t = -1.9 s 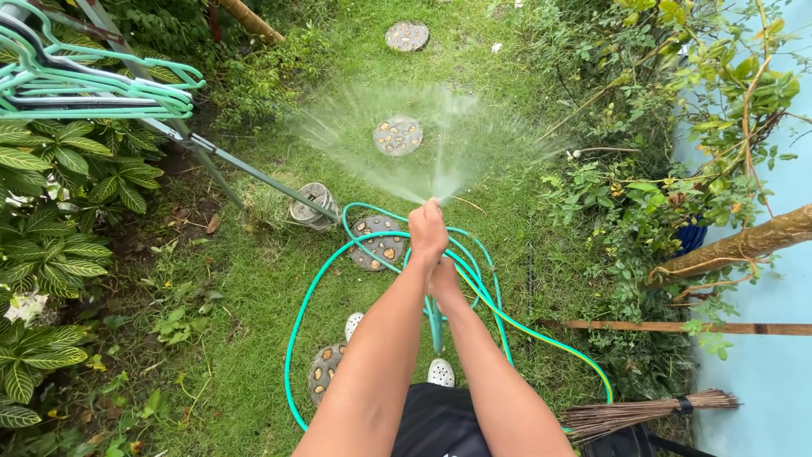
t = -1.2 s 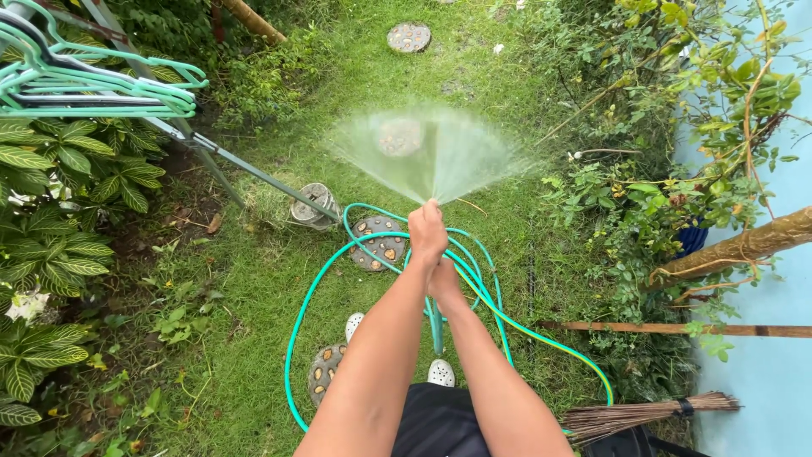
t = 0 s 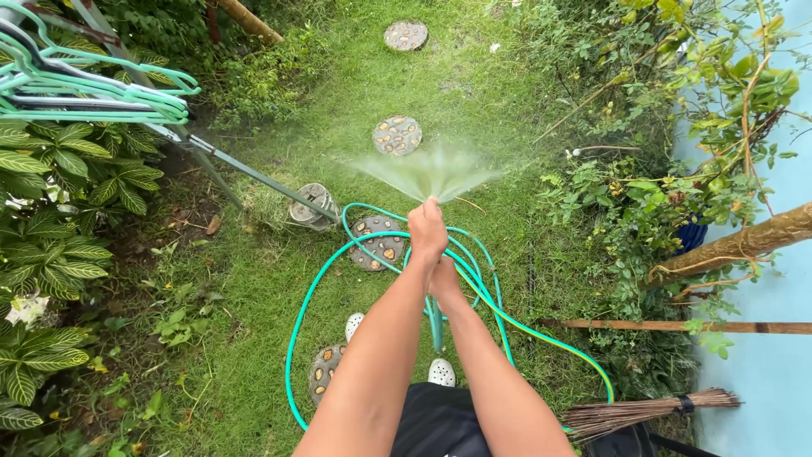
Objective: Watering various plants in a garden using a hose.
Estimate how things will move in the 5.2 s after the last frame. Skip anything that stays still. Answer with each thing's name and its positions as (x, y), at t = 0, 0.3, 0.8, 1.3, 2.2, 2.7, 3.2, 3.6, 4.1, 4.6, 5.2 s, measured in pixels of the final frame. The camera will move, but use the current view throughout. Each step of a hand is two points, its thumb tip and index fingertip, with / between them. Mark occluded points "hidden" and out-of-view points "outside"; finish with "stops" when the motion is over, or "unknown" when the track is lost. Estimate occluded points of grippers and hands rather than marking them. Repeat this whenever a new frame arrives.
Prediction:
green garden hose: (454, 260) (455, 260) (453, 263) (437, 262) (390, 268) (365, 274) (348, 277) (329, 277) (331, 269) (358, 254) (404, 245)
left hand: (430, 197)/(438, 219) (432, 196)/(438, 220) (426, 198)/(434, 223) (405, 202)/(414, 225) (340, 233)/(356, 253) (311, 249)/(332, 267) (290, 259)/(312, 272) (273, 268)/(293, 281) (274, 262)/(293, 271) (310, 237)/(324, 258) (359, 208)/(369, 230)
right hand: (415, 264)/(417, 270) (416, 263)/(418, 270) (412, 262)/(414, 273) (395, 270)/(398, 276) (353, 296)/(355, 305) (330, 311)/(333, 316) (319, 320)/(323, 327) (301, 329)/(310, 335) (299, 323)/(308, 329) (323, 298)/(329, 300) (360, 270)/(365, 279)

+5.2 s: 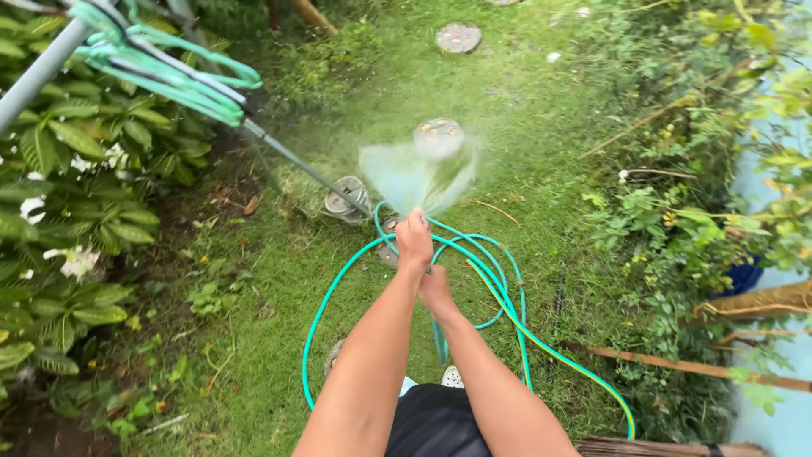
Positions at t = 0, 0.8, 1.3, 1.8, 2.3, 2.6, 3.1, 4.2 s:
green garden hose: (454, 249) (490, 251) (522, 263) (541, 271) (547, 259) (541, 262) (543, 280) (561, 279)
left hand: (416, 208)/(423, 231) (543, 203)/(537, 227) (611, 223)/(603, 243) (623, 241)/(607, 264) (617, 240)/(601, 262) (615, 238)/(600, 261) (623, 258)/(611, 281) (625, 266)/(612, 292)
right hand: (407, 268)/(410, 277) (498, 251)/(499, 265) (553, 259)/(547, 270) (558, 276)/(549, 289) (554, 275)/(544, 284) (551, 277)/(543, 286) (562, 295)/(557, 305) (561, 300)/(556, 311)

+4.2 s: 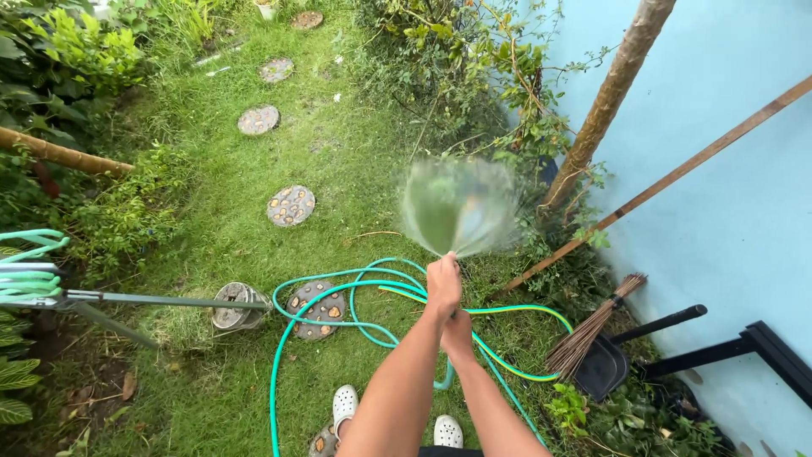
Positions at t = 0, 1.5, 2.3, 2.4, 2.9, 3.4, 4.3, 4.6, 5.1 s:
green garden hose: (416, 293) (407, 295) (402, 299) (400, 299) (382, 290) (385, 275) (324, 261) (317, 250) (325, 242)
left hand: (450, 252)/(454, 278) (435, 244)/(444, 268) (432, 236)/(435, 259) (430, 235)/(435, 258) (403, 240)/(413, 261) (345, 226)/(356, 247) (252, 187)/(268, 203) (243, 174)/(257, 193) (228, 146)/(241, 160)
right hand: (430, 309)/(434, 319) (425, 301)/(427, 310) (421, 293)/(423, 304) (420, 294)/(422, 304) (402, 300)/(407, 308) (357, 289)/(364, 297) (283, 252)/(288, 261) (276, 238)/(281, 246) (257, 209)/(266, 217)

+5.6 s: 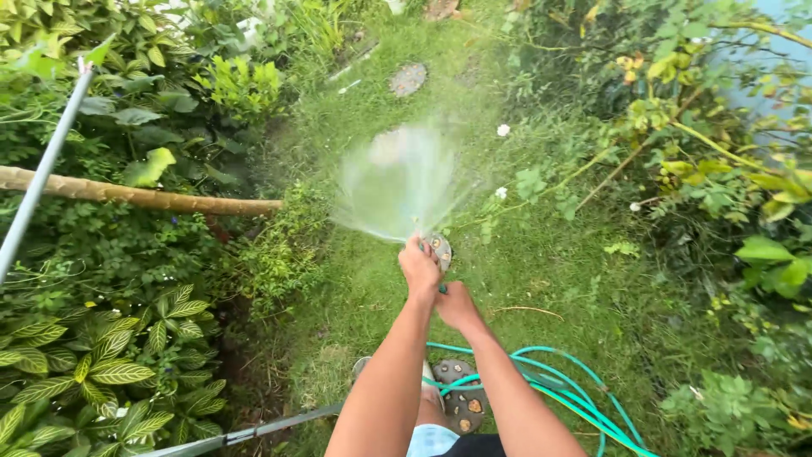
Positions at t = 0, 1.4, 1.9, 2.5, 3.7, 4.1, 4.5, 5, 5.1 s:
green garden hose: (533, 381) (428, 248) (413, 219) (397, 173) (413, 55) (417, 14) outside outside outside
left hand: (412, 233)/(424, 256) (395, 192)/(407, 212) (384, 165)/(394, 180) (365, 120)/(378, 135) outside/(397, 12) outside outside outside outside
right hand: (431, 293)/(439, 302) (420, 251)/(424, 255) (407, 226)/(412, 233) (393, 181)/(396, 189) (403, 66)/(405, 73) (409, 30)/(412, 40) outside outside outside

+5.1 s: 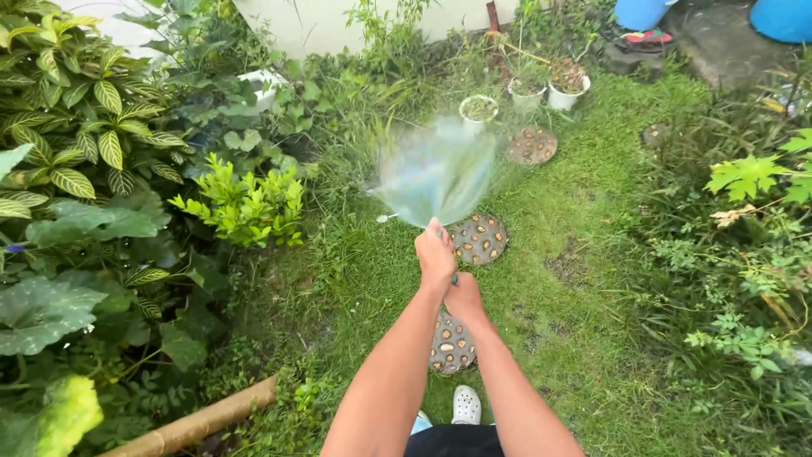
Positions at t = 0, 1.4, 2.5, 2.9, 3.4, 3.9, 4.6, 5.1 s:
green garden hose: (454, 281) (454, 281) (454, 280) (455, 273) (461, 319) (471, 335) stops
left hand: (432, 219)/(442, 242) (435, 220)/(444, 239) (432, 221)/(442, 238) (435, 213)/(444, 234) (443, 209)/(451, 231) (445, 216)/(453, 238) stops

